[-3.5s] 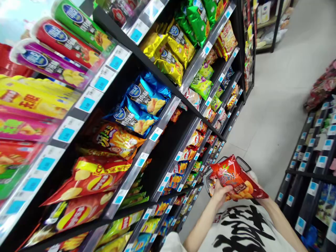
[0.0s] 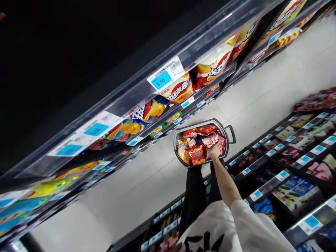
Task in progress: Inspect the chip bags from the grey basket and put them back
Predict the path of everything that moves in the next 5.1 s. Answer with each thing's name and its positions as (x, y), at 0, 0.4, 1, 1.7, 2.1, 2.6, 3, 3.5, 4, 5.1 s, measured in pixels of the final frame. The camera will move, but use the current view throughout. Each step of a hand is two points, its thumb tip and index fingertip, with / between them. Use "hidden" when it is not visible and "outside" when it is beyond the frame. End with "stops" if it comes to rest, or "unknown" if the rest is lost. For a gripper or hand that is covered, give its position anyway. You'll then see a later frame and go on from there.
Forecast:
red chip bag with pink back: (213, 143) (225, 149) (296, 182) hidden hidden hidden hidden hidden hidden hidden

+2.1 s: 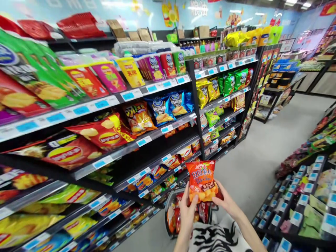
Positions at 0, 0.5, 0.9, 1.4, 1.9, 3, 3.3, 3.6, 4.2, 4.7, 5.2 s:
left hand: (196, 194)/(189, 183) (204, 199)/(192, 181) (200, 202)/(189, 185) (201, 205)/(190, 186) (199, 204)/(188, 186) (201, 201)/(190, 182) (201, 203)/(190, 184) stops
right hand: (213, 201)/(211, 179) (208, 204)/(213, 177) (206, 206)/(210, 178) (208, 207)/(212, 178) (207, 207)/(210, 178) (206, 203)/(210, 178) (205, 205)/(210, 178) stops

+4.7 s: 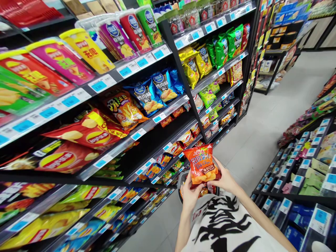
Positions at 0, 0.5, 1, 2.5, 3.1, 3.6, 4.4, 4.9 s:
red chip bag with pink back: (202, 165) (201, 164) (201, 165) (202, 162) (195, 174) (207, 170) (207, 173) (207, 174)
left hand: (203, 182)/(191, 168) (203, 183)/(192, 168) (203, 182)/(192, 168) (205, 182)/(193, 166) (205, 187)/(203, 174) (214, 186)/(207, 172) unknown
right hand: (207, 183)/(212, 156) (207, 184)/(212, 156) (207, 183)/(212, 156) (209, 179)/(210, 158) (210, 173)/(210, 159) (214, 172)/(211, 164) (210, 173)/(209, 165) (209, 173)/(209, 165)

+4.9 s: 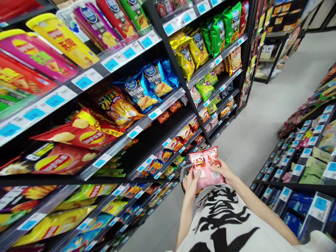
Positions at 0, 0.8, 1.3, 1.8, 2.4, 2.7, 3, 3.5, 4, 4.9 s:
red chip bag with pink back: (206, 168) (206, 168) (206, 168) (206, 168) (211, 163) (212, 162) (208, 163) (199, 165) (208, 165) (210, 166)
right hand: (209, 168)/(208, 159) (211, 167)/(209, 161) (211, 167)/(209, 161) (211, 166)/(210, 160) (214, 157)/(214, 156) (215, 157)/(215, 155) (219, 156)/(213, 155) (213, 164)/(210, 158) (216, 159)/(213, 158) (217, 154)/(213, 157)

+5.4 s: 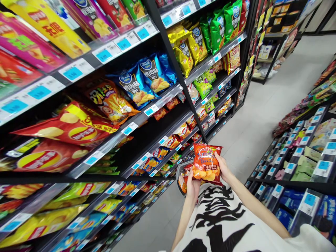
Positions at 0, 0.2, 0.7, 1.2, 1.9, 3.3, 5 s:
red chip bag with pink back: (207, 164) (207, 164) (206, 164) (207, 164) (207, 164) (207, 163) (215, 158)
left hand: (192, 169)/(197, 164) (192, 169)/(197, 164) (192, 170)/(196, 165) (192, 170)/(196, 165) (193, 170)/(196, 165) (193, 169)/(197, 165) (217, 180)/(213, 172)

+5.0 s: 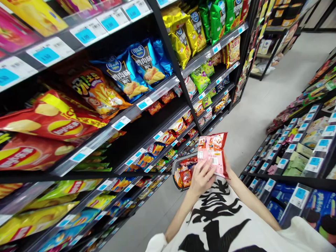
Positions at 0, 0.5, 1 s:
red chip bag with pink back: (212, 155) (220, 153) (214, 154)
left hand: (214, 176)/(210, 168) (220, 184)/(220, 177) (212, 173)/(210, 161)

